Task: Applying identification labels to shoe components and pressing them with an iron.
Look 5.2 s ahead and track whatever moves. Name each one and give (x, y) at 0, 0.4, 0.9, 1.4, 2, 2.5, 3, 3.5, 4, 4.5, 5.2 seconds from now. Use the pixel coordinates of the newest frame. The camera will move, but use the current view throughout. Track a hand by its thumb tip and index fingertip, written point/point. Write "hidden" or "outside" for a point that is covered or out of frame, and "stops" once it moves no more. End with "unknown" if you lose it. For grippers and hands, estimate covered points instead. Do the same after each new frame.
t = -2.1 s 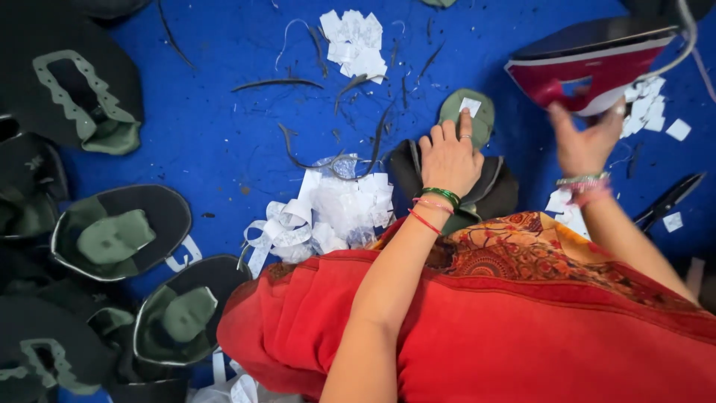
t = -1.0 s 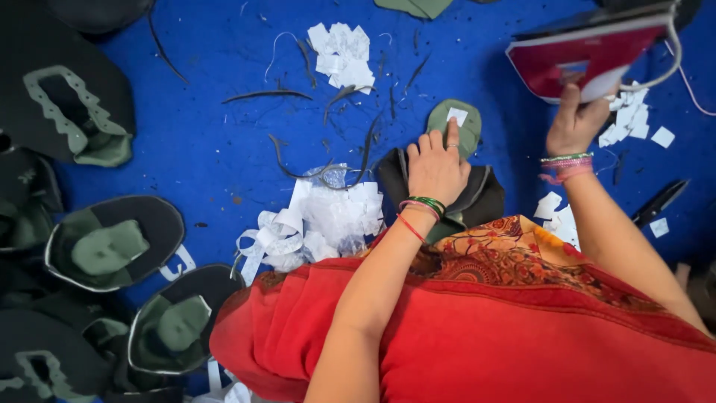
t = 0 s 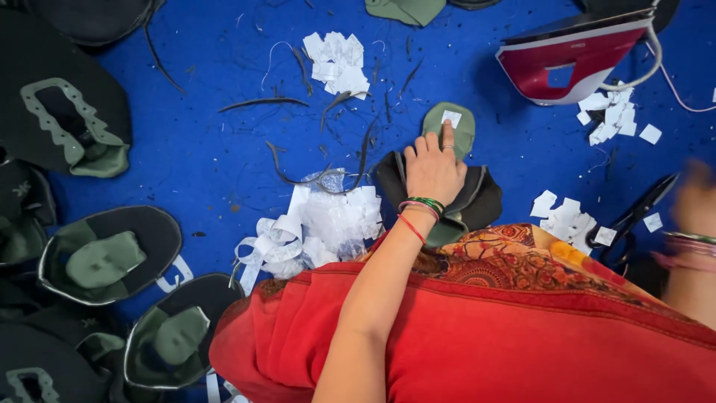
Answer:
magenta and white electric iron: (576, 62) (572, 53) (511, 105) (495, 108) (510, 113) (485, 69) (511, 67) (539, 66) (569, 63) stops
black shoe upper with green tongue: (110, 255) (110, 255) (110, 255) (110, 255) (110, 255) (110, 255) (110, 255) (100, 273) (414, 170) (477, 133) (466, 181)
small white label: (451, 119) (458, 119) hidden hidden hidden (442, 144) hidden hidden hidden hidden hidden
left hand: (458, 162)/(446, 120) (463, 164)/(452, 118) (490, 188)/(446, 145) (494, 198)/(450, 149) (495, 201)/(453, 149) (442, 194)/(434, 169) (31, 396)/(3, 395) (98, 306)/(84, 308) (389, 192)/(351, 145) (474, 185)/(525, 168) (422, 105)/(421, 86)
right hand: (655, 150)/(707, 128) (559, 86)/(579, 69) (469, 126)/(496, 104) (465, 129)/(493, 109) (472, 130)/(507, 109) (466, 95)/(499, 78) (418, 219)/(418, 204) (472, 179)/(454, 167) (445, 154)/(412, 148) (515, 112)/(468, 127) (478, 202)/(461, 159)

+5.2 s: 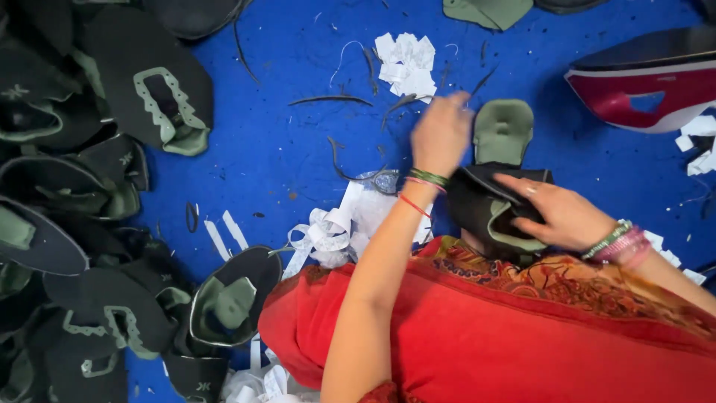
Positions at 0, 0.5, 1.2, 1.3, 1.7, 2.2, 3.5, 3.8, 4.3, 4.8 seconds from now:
magenta and white electric iron: (647, 84) (647, 84) (647, 84) (647, 84) (647, 84) (647, 84) (647, 84) (647, 84) (664, 78) (591, 122)
black shoe upper with green tongue: (501, 196) (506, 189) (502, 186) (500, 187) (513, 188) (507, 180) (512, 193) (519, 187) (528, 194) (518, 203)
small white label: hidden hidden hidden hidden (403, 76) (378, 48) (521, 110) (528, 109) (534, 112) hidden
left hand: (465, 114)/(465, 95) (421, 50)/(421, 38) (418, 192)/(424, 187) (420, 188)/(422, 180) (412, 84)/(412, 71) (394, 44)/(386, 39) (514, 111)/(515, 99) (499, 151)/(522, 111) (499, 148)/(525, 113) (532, 160)/(530, 134)
right hand: (511, 219)/(498, 173) (506, 203)/(485, 181) (508, 204)/(484, 177) (509, 204)/(485, 177) (534, 185)/(524, 167) (524, 186)/(537, 129) (517, 171)/(533, 115) (524, 174)/(538, 115) (648, 113)/(680, 101) (544, 137)/(585, 123)

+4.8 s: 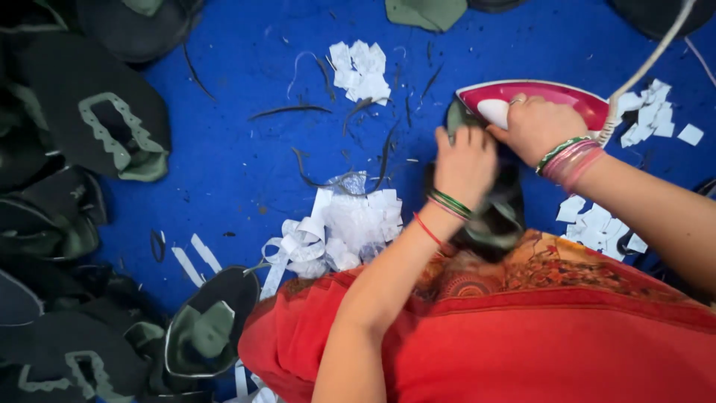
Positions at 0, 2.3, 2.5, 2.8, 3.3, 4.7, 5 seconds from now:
magenta and white electric iron: (535, 109) hidden hidden (578, 54) stops
black shoe upper with green tongue: (210, 324) (218, 317) (167, 287) (402, 134) (481, 124) (473, 179) (470, 178)
left hand: (487, 150)/(482, 126) (178, 391)/outside (81, 392)/(27, 392) (311, 167)/(298, 130) (473, 160)/(463, 138) (387, 193)/(382, 185) (375, 178)/(376, 173)

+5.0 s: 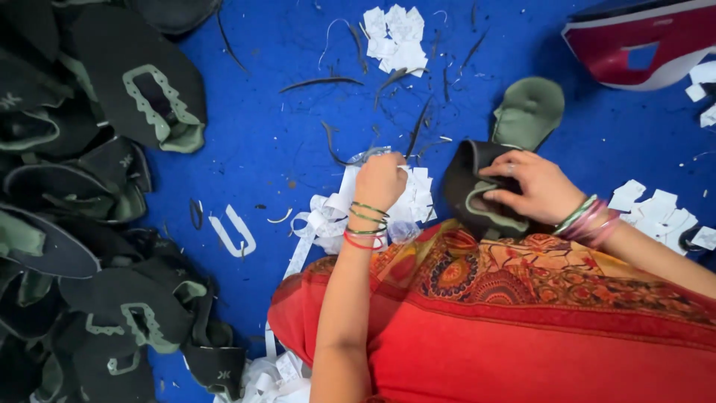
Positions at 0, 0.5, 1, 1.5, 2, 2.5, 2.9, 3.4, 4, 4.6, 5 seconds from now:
magenta and white electric iron: (643, 47) (643, 47) (643, 47) (643, 47) (633, 28) (589, 104) (579, 104) (589, 78) outside (618, 51) (618, 51)
black shoe upper with green tongue: (501, 174) (500, 185) (509, 179) (511, 173) (508, 175) (494, 175) (495, 172) (500, 169) (503, 165) (493, 169) (485, 76)
small white label: (403, 168) (503, 125) (535, 95) (537, 92) (531, 93) (531, 94) (530, 95) (530, 96) (530, 96) (511, 96) (496, 22)
left hand: (398, 170)/(400, 165) (492, 121)/(496, 117) (522, 95)/(517, 92) (506, 144)/(523, 96) (498, 130)/(519, 96) (539, 177)/(524, 140) (530, 190)/(517, 147) (531, 187)/(520, 145) (534, 186)/(523, 137) (505, 148)/(502, 116) (471, 208)/(482, 188)
right hand: (501, 185)/(491, 172) (504, 179)/(533, 120) (509, 171)/(539, 100) (516, 166)/(543, 97) (619, 68)/(648, 57) (540, 112)/(584, 102) (532, 118)/(573, 108) (543, 97)/(587, 83) (554, 18)/outside (592, 86)/(623, 72) (522, 105)/(533, 57)

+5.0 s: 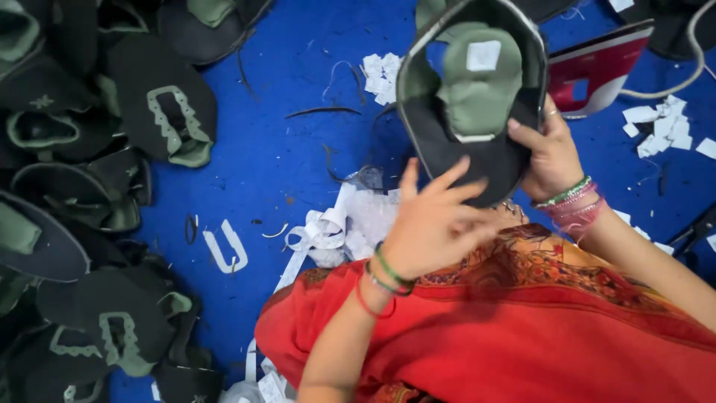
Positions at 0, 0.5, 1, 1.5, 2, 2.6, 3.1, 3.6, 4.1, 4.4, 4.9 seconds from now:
black shoe upper with green tongue: (475, 101) (268, 226) hidden hidden hidden hidden hidden hidden hidden hidden hidden
black shoe upper with green tongue: (121, 321) (121, 321) (100, 351) (410, 222) (477, 129) (493, 192) (494, 196) (483, 195) (483, 190) (483, 187) (493, 192)
small white label: (483, 56) (213, 204) hidden hidden hidden hidden hidden hidden hidden hidden hidden
small white label: hidden hidden hidden hidden hidden hidden hidden hidden hidden (441, 94) (505, 117)
left hand: (470, 214)/(480, 194) (276, 289)/(262, 272) (144, 370)/outside (362, 240)/(356, 208) (471, 166)/(461, 135) (437, 165)/(441, 156) (397, 201)/(397, 198) (377, 105)/(378, 96) (359, 57)/(353, 53) (430, 94)/(433, 92) (499, 119)/(494, 117)
right hand: (509, 125)/(516, 85) (477, 194)/(463, 177) (474, 191)/(471, 192) (418, 217)/(404, 193) (522, 143)/(492, 136) (502, 224)/(488, 196) (495, 205)/(473, 186) (488, 203)/(464, 178) (503, 173)/(495, 169) (493, 173)/(508, 134) (495, 172)/(515, 121)

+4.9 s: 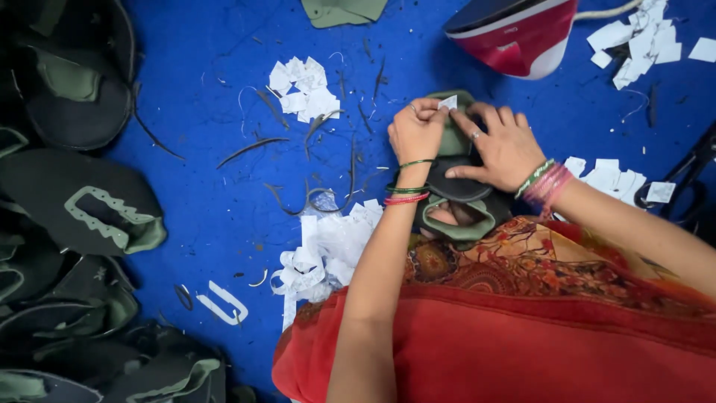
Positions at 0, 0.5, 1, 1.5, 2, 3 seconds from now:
magenta and white electric iron: (515, 36) (515, 36) (502, 50) (504, 70) (499, 92) (482, 92)
black shoe upper with green tongue: (459, 185) (457, 181) (458, 182) (446, 184) stops
left hand: (443, 107)/(437, 104) (439, 152)/(445, 108) (435, 145)/(444, 105) (485, 189)/(473, 159) (480, 193)/(465, 173) (487, 193)/(453, 156)
right hand: (451, 173)/(458, 109) (464, 167)/(464, 111) (486, 87)/(522, 57) (459, 107)/(497, 90) (459, 128)/(495, 108) (439, 122)/(477, 102)

